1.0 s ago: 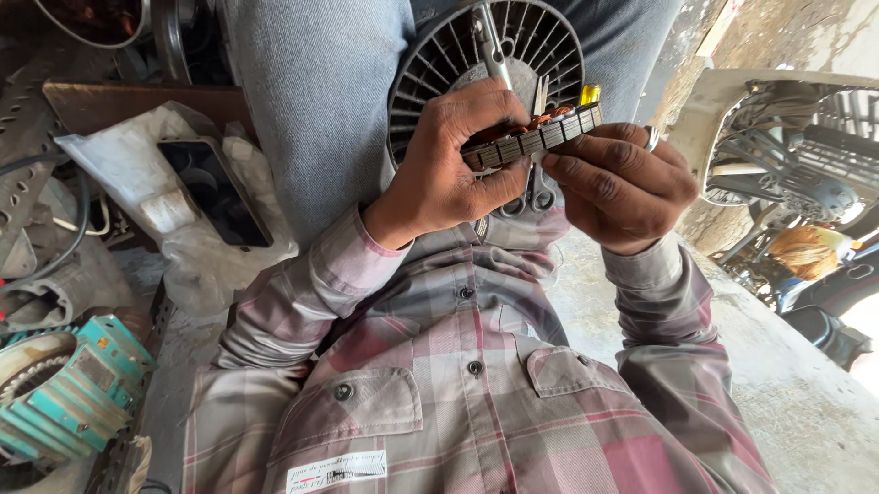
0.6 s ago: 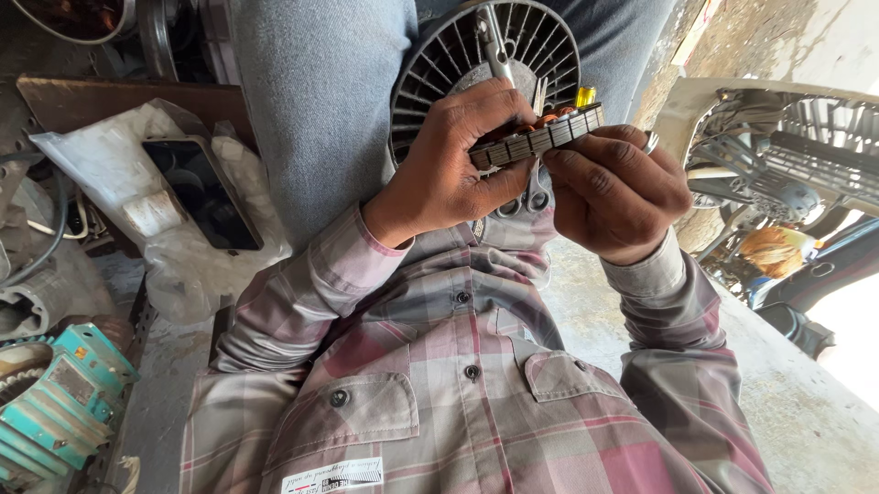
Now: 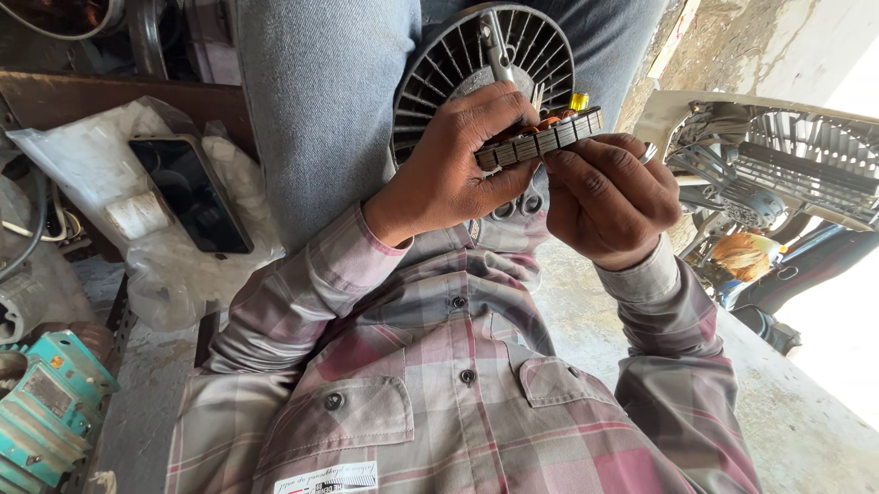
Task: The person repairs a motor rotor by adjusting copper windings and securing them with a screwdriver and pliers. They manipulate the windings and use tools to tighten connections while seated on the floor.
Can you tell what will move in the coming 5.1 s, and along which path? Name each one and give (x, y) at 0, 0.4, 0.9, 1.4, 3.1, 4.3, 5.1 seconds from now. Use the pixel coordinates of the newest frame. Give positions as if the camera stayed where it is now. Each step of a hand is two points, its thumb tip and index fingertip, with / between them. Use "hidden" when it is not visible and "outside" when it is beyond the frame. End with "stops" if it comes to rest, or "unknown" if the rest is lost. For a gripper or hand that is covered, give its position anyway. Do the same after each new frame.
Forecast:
motor rotor with copper windings and steel shaft: (536, 134) (536, 137) (543, 154) (546, 150) (519, 120) (461, 114) (486, 121)
metal scissors: (523, 185) (523, 185) (523, 185) (523, 185) (507, 178) hidden hidden
left hand: (543, 164)/(535, 133) (545, 164)/(534, 132) (540, 193)/(540, 136) (551, 195)/(537, 158) (504, 130)/(482, 57) (461, 147)/(453, 138) (497, 152)/(501, 123)
right hand: (556, 150)/(553, 148) (552, 160)/(553, 157) (561, 190)/(565, 194) (580, 173)/(617, 159) (492, 215)/(527, 175) unknown

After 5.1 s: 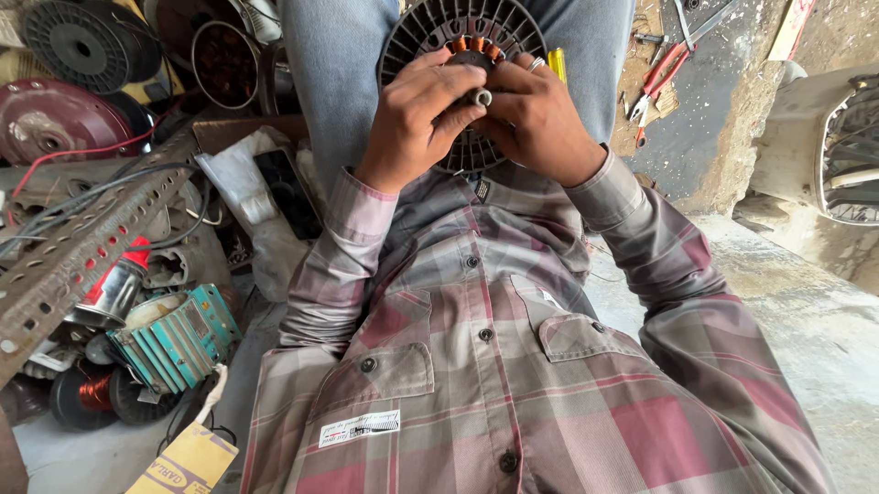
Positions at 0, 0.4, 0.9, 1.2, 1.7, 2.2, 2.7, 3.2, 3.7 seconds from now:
yellow-handled screwdriver: (559, 71) (559, 71) (559, 71) (559, 71) (559, 71) (559, 71) (559, 71) (557, 104) (534, 101)
left hand: (481, 105)/(475, 77) (477, 131)/(466, 112) (473, 107)/(466, 101) (442, 113)/(439, 103) (468, 128)/(455, 116) (481, 112)/(471, 109) (496, 114)/(485, 106) (470, 104)/(448, 108) (442, 80)/(436, 41)
right hand: (477, 128)/(479, 113) (498, 116)/(490, 100) (496, 121)/(496, 100) (482, 123)/(478, 110) (513, 98)/(517, 99) (495, 101)/(494, 92) (574, 109)/(575, 103) (554, 131)/(565, 88) (532, 110)/(538, 102)

